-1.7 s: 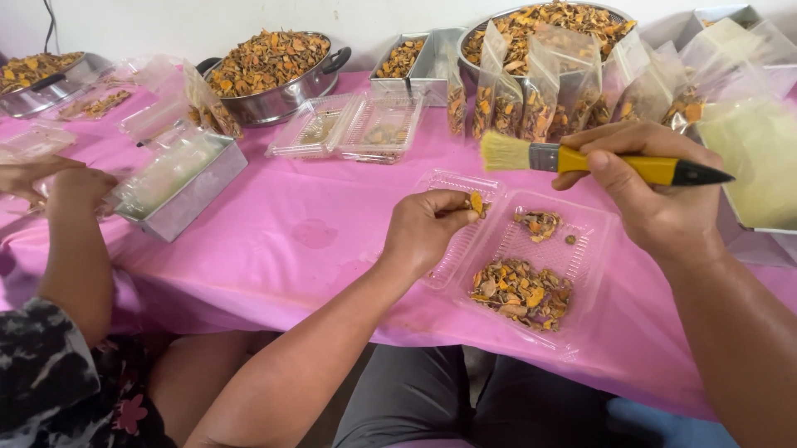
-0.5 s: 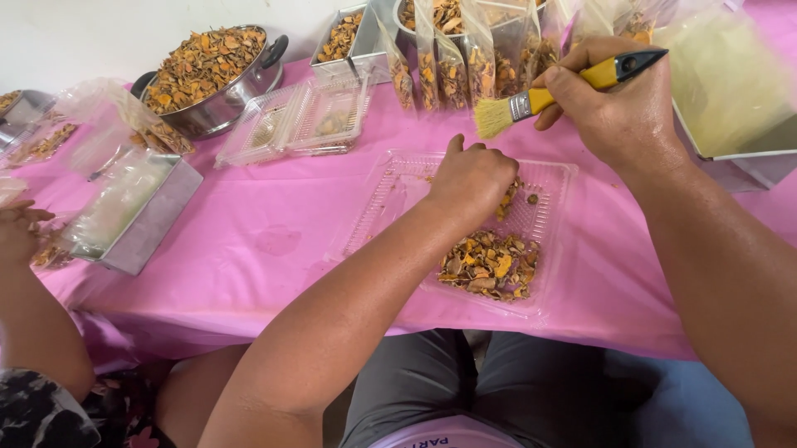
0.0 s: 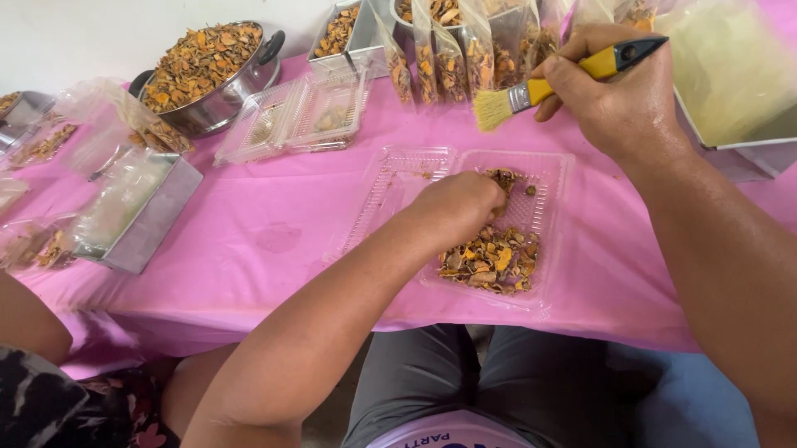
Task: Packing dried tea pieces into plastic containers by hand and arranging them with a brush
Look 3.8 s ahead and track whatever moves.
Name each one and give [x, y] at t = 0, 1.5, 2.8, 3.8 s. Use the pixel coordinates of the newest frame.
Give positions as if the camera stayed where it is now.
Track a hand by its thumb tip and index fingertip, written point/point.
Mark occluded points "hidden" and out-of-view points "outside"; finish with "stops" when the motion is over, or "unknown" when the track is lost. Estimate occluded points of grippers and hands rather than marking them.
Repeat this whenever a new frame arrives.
yellow-handled paintbrush: [567, 81] [564, 80] [565, 82] [518, 127]
orange dried tea slice: hidden hidden [482, 249] [419, 182]
left hand: [476, 221]/[483, 230] [459, 255]/[479, 265] [472, 237]/[488, 242] [414, 186]/[411, 176]
right hand: [542, 61]/[543, 81] [547, 65]/[545, 85] [548, 65]/[547, 89] [505, 126]/[502, 137]

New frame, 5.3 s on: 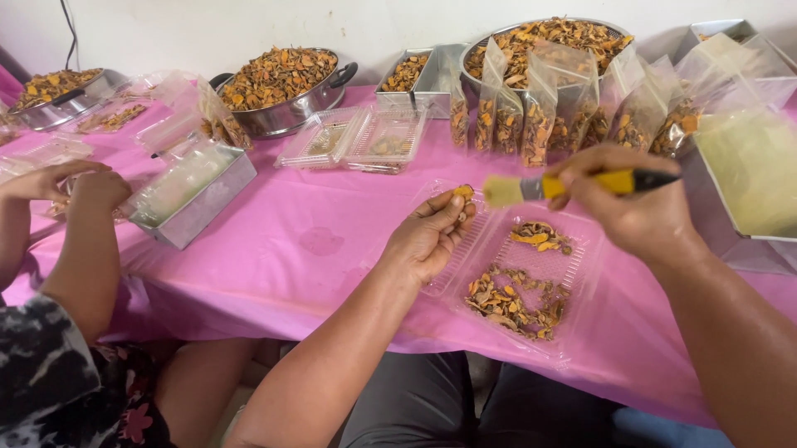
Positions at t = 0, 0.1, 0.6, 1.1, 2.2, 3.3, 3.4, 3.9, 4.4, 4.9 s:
yellow-handled paintbrush: [578, 185] [579, 173] [591, 177] [645, 148] [604, 173] [573, 207] [572, 208] [567, 210] stops
orange dried tea slice: [463, 192] [470, 198] [479, 216] [566, 234] hidden hidden hidden hidden hidden hidden
left hand: [460, 205]/[457, 191] [466, 210]/[465, 199] [472, 222]/[472, 210] [546, 245]/[550, 239] [508, 294]/[517, 299] [531, 312]/[536, 316] [512, 315]/[521, 325] [526, 312]/[537, 329] [517, 307]/[532, 318] [489, 313]/[502, 318]
right hand: [563, 180]/[561, 187] [574, 166]/[568, 172] [568, 168]/[568, 178] [632, 127]/[641, 150] [594, 161]/[593, 182] [564, 201]/[563, 214] [561, 201]/[558, 212] stops

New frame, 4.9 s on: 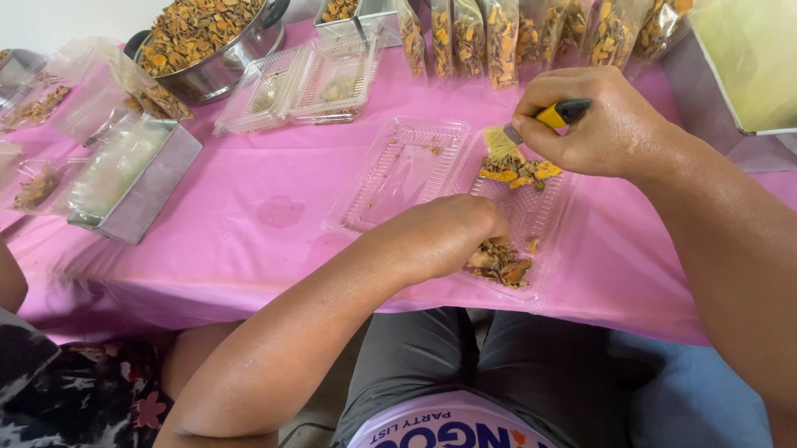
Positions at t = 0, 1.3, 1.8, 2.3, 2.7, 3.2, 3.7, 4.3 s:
yellow-handled paintbrush: [537, 124] [536, 123] [544, 118] [556, 109] [559, 93] [566, 86] [562, 119] [533, 126]
small brown dried tea piece: hidden hidden hidden [446, 215] [488, 212] [494, 201] [442, 156] hidden
left hand: [465, 254]/[479, 258] [442, 247]/[454, 252] [449, 232]/[475, 237] [438, 226]/[455, 164] [482, 224]/[501, 160] [484, 213]/[503, 150] [440, 170]/[432, 97] [434, 176]/[421, 110]
right hand: [526, 119]/[525, 131] [524, 118]/[523, 133] [521, 111]/[524, 122] [536, 110]/[533, 114] [539, 82]/[536, 99] [545, 73]/[542, 89] [537, 111]/[536, 124] [518, 141]/[510, 132]

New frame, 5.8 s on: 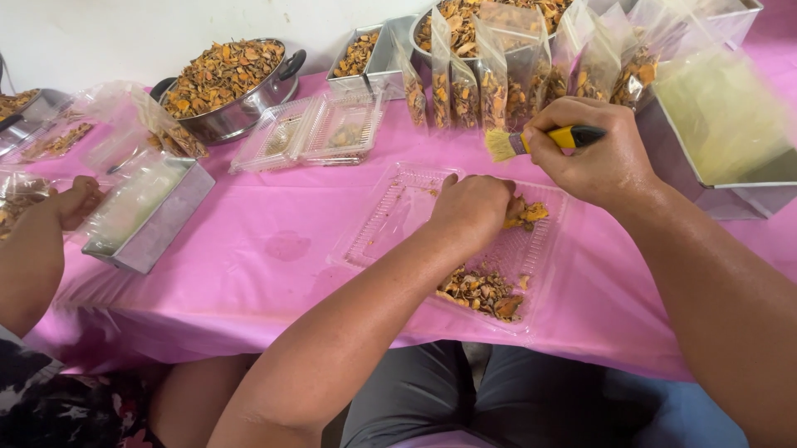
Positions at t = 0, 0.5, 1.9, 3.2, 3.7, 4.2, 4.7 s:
yellow-handled paintbrush: [543, 141] [517, 177] [508, 182] [540, 167] [524, 180] [513, 190] [508, 189]
left hand: [509, 203]/[513, 199] [480, 266]/[477, 284] [463, 278]/[468, 285] [230, 288]/[234, 300] [316, 279]/[303, 254] [463, 287]/[487, 273] [455, 295]/[472, 284]
right hand: [530, 131]/[532, 141] [498, 178]/[493, 179] [496, 183]/[497, 188] [544, 166]/[533, 162] [520, 178]/[511, 170] [498, 191]/[496, 192] [495, 195]/[492, 189]

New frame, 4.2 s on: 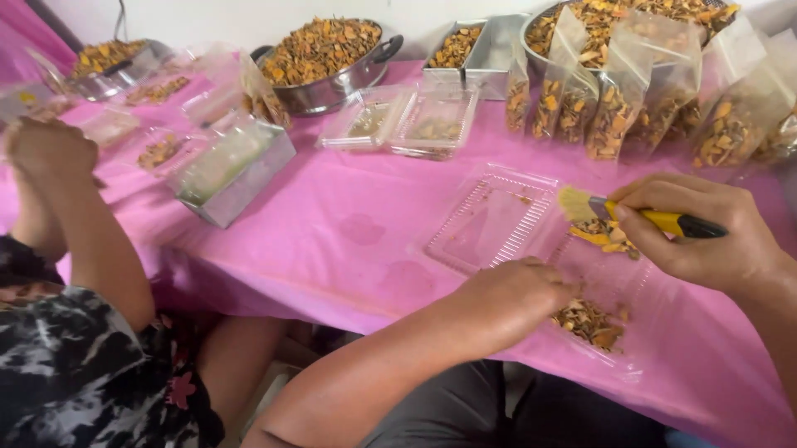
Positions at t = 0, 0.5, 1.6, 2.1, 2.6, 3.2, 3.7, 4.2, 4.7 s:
yellow-handled paintbrush: [635, 217] [625, 215] [631, 202] [631, 202] [630, 201] [636, 200] stops
left hand: [545, 307]/[573, 298] [541, 315]/[557, 306] [588, 332]/[578, 331] [587, 322]/[609, 292] [594, 327]/[609, 313] [537, 289]/[551, 291] [544, 277]/[557, 286] [559, 312]/[560, 298] [555, 310]/[551, 296]
right hand: [615, 215]/[613, 215] [608, 218]/[604, 211] [625, 201]/[610, 196] unknown

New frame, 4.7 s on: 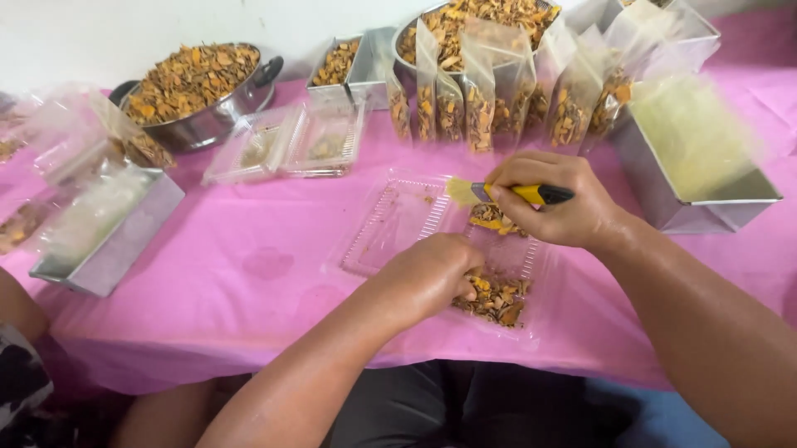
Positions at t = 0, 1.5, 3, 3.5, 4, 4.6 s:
yellow-handled paintbrush: [508, 193] [572, 242] [554, 268] [565, 259] [557, 246] [592, 126]
long orange dried tea piece: hidden [455, 263] [469, 223] [456, 204] [468, 203] [489, 211]
left hand: [470, 300]/[465, 288] [476, 248]/[463, 248] [457, 247]/[463, 234] [447, 229]/[449, 214] [460, 237]/[461, 220] [477, 221]/[482, 205]
right hand: [489, 191]/[493, 195] [555, 228]/[548, 228] [541, 255]/[523, 260] [546, 253]/[539, 260] [545, 240]/[542, 243] [571, 116]/[570, 117]

